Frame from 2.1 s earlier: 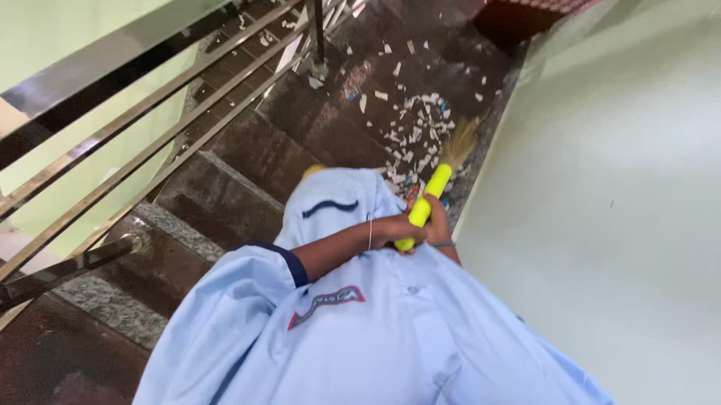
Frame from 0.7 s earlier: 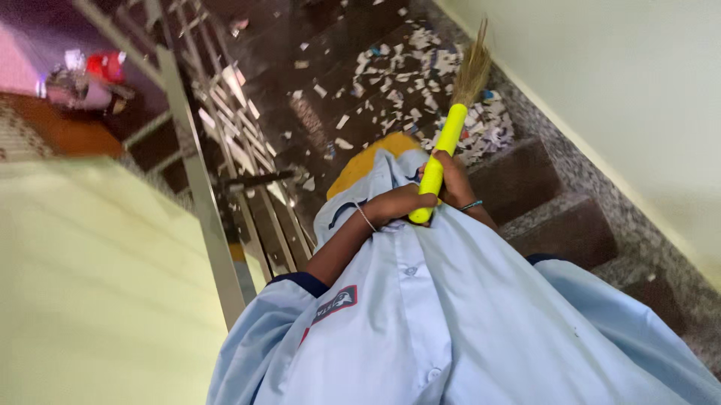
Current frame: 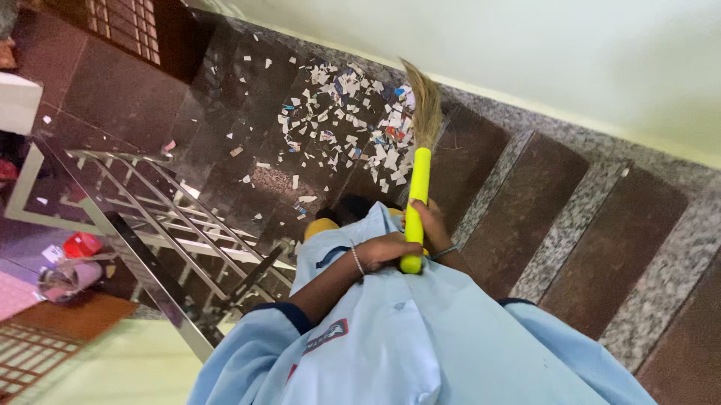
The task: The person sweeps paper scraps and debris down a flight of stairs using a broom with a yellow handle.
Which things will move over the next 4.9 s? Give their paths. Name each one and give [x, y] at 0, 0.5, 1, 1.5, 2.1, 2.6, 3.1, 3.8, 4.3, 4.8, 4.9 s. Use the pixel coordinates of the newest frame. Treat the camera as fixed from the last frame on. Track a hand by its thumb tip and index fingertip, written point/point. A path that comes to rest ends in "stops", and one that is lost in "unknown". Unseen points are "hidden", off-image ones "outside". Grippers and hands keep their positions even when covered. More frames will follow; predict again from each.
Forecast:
grass broom with yellow handle: [421, 166] [417, 205] [354, 194] [403, 220] [349, 189] [362, 198] [388, 183] [405, 132] [430, 138] [378, 131] [389, 139]
pile of white paper scraps: [351, 115] [351, 115] [351, 106] [344, 109] [319, 111] [323, 108] [323, 108] [346, 60] [314, 95] stops
small red packet: [394, 134] [394, 134] [383, 98] [349, 94] stops
left hand: [422, 249]/[425, 254] [407, 271]/[409, 274] [363, 261]/[364, 264] [385, 285]/[385, 287] [371, 271]/[370, 271] [369, 236]/[368, 240] [382, 256]/[380, 257] [436, 206]/[435, 207] [420, 188]/[419, 192] [406, 218]/[406, 218] [399, 226]/[400, 227]
right hand: [414, 199]/[412, 201] [405, 233]/[403, 235] [349, 229]/[350, 223] [384, 249]/[383, 248] [354, 235]/[356, 222] [348, 222]/[352, 218] [369, 229]/[381, 215] [414, 180]/[413, 164] [410, 164]/[415, 158] [382, 190]/[390, 170] [384, 194]/[397, 179]

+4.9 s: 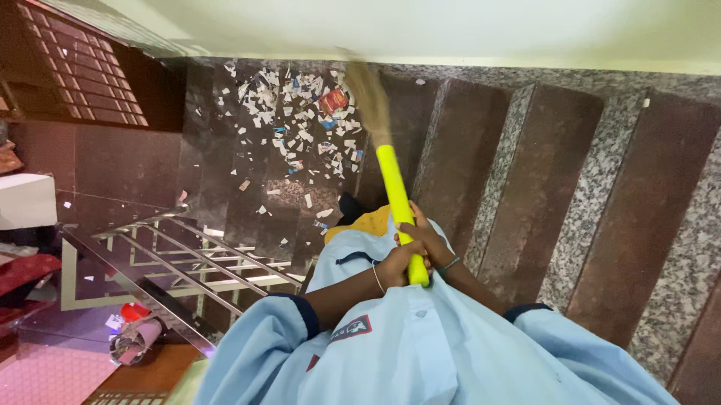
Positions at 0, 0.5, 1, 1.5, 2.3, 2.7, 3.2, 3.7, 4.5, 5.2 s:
grass broom with yellow handle: [389, 166] [391, 166] [383, 174] [387, 168] [381, 196] [404, 203] [419, 253] [569, 281] outside [551, 253]
left hand: [424, 252]/[425, 252] [397, 214]/[396, 216] [423, 259]/[423, 258] [408, 211]/[407, 215] [394, 238]/[394, 241] [420, 287]/[419, 287] [445, 309]/[445, 310] [516, 357]/[511, 362] [532, 402]/outside [536, 313]/[529, 312]
right hand: [400, 225]/[409, 202] [382, 197]/[385, 189] [397, 234]/[404, 210] [387, 202]/[389, 192] [371, 228]/[374, 215] [400, 266]/[410, 239] [425, 296]/[428, 269] [521, 326]/[541, 302] [526, 385]/[520, 376] [520, 239]/[504, 237]

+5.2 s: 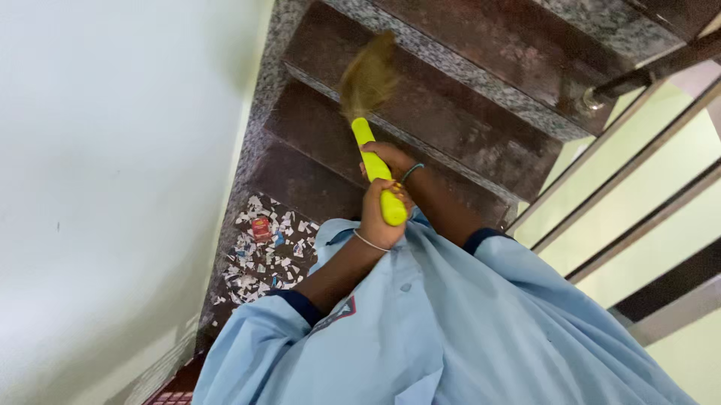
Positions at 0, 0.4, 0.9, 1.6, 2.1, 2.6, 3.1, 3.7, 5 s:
grass broom with yellow handle: [364, 135] [378, 113] [334, 105] [393, 143] [489, 227] [402, 184] [408, 179] [360, 170] [274, 179]
left hand: [391, 181]/[391, 185] [424, 189]/[422, 194] [393, 137]/[394, 146] [479, 183]/[483, 190] [486, 254]/[488, 265] [408, 207]/[411, 212] [431, 224]/[434, 230] [409, 225]/[413, 229] [340, 182]/[344, 186]
right hand: [361, 148]/[361, 158] [388, 137]/[385, 141] [347, 122]/[351, 132] [411, 160]/[411, 174] [492, 235]/[473, 236] [393, 189]/[386, 198] [408, 193]/[402, 204] [374, 188]/[375, 190] [303, 190]/[303, 186]

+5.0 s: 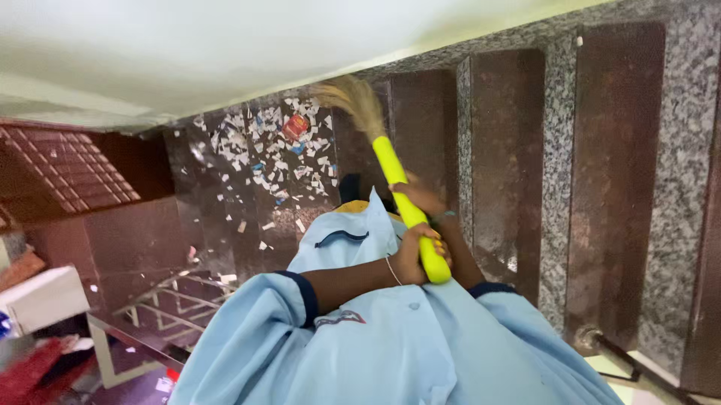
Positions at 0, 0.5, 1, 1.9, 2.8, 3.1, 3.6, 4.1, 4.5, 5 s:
grass broom with yellow handle: [389, 160] [442, 182] [379, 202] [323, 203] [279, 175] [285, 193] [304, 276] [321, 289] [306, 226] [301, 226]
pile of white paper scraps: [270, 146] [270, 146] [270, 146] [270, 146] [270, 146] [270, 146] [270, 146] [270, 146] [246, 233] [224, 209]
left hand: [435, 233]/[433, 238] [459, 241]/[457, 245] [432, 252]/[432, 256] [358, 203]/[360, 206] [288, 162]/[294, 161] [303, 171]/[304, 167] [317, 223]/[318, 214] [323, 261]/[321, 255] [325, 195]/[327, 186] [337, 188]/[338, 181]
right hand: [392, 187]/[392, 180] [436, 194]/[435, 200] [388, 214]/[389, 211] [330, 197]/[329, 200] [274, 165]/[289, 167] [286, 182]/[302, 183] [326, 248]/[312, 252] [337, 267]/[326, 265] [326, 215]/[316, 212] [330, 215]/[311, 209]

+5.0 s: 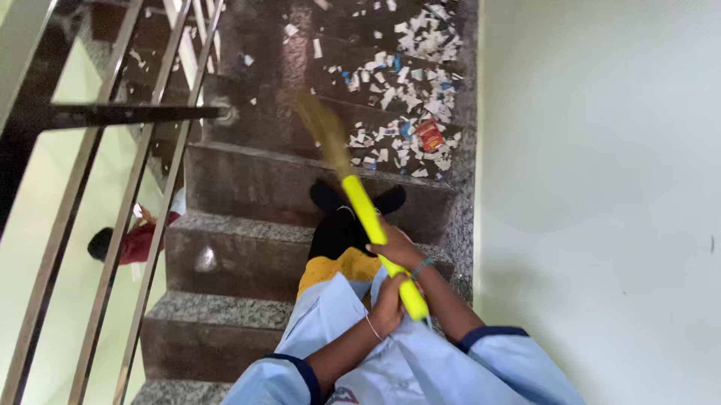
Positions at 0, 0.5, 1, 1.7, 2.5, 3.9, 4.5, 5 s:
grass broom with yellow handle: [357, 196] [437, 207] [485, 216] [514, 205] [426, 257] [415, 284] [443, 219] [404, 242]
pile of white paper scraps: [411, 90] [451, 98] [437, 89] stops
left hand: [405, 275]/[413, 276] [463, 259]/[466, 265] [498, 306]/[499, 309] [497, 297]/[486, 299] [347, 305]/[334, 299] [393, 302]/[390, 299] [365, 255]/[361, 255] [360, 266]/[353, 262]
right hand: [368, 249]/[376, 213] [431, 232]/[433, 230] [475, 258]/[479, 240] [499, 236]/[493, 225] [383, 267]/[387, 264] [409, 274]/[409, 269] [400, 216]/[412, 221] [379, 231]/[394, 238]

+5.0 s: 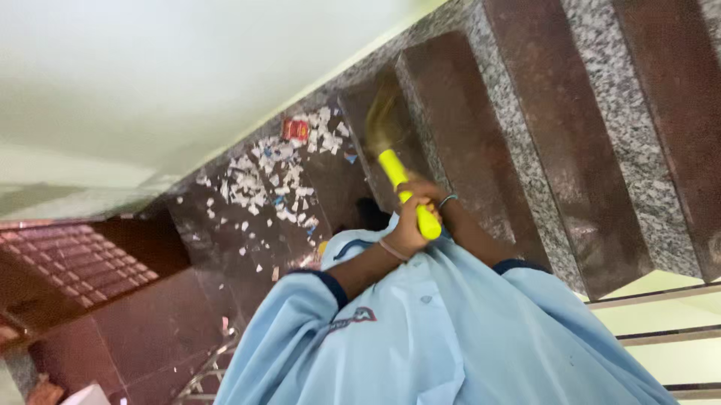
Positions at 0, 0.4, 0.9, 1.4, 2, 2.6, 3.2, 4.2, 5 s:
grass broom with yellow handle: [392, 166] [384, 161] [511, 197] [441, 162] [455, 120] [375, 160] [380, 164] [315, 188] [337, 195]
pile of white paper scraps: [274, 172] [274, 172] [274, 172] [274, 172] [274, 172] [274, 172] [274, 172] [247, 176] [223, 182]
small red packet: [296, 130] [296, 130] [296, 130] [296, 130] [296, 130] [296, 130] [296, 130] [264, 130] [139, 219]
left hand: [427, 198]/[427, 205] [445, 214]/[447, 217] [477, 262]/[474, 265] [444, 218]/[439, 221] [455, 137]/[455, 139] [439, 186]/[440, 188] [411, 187]/[412, 190] [346, 214]/[352, 215] [360, 227]/[364, 227]
right hand: [395, 190]/[396, 167] [401, 199]/[401, 170] [479, 223]/[490, 220] [424, 191]/[431, 176] [441, 123]/[438, 127] [395, 176]/[383, 173] [384, 181]/[385, 185] [322, 208]/[324, 206] [335, 216]/[340, 220]

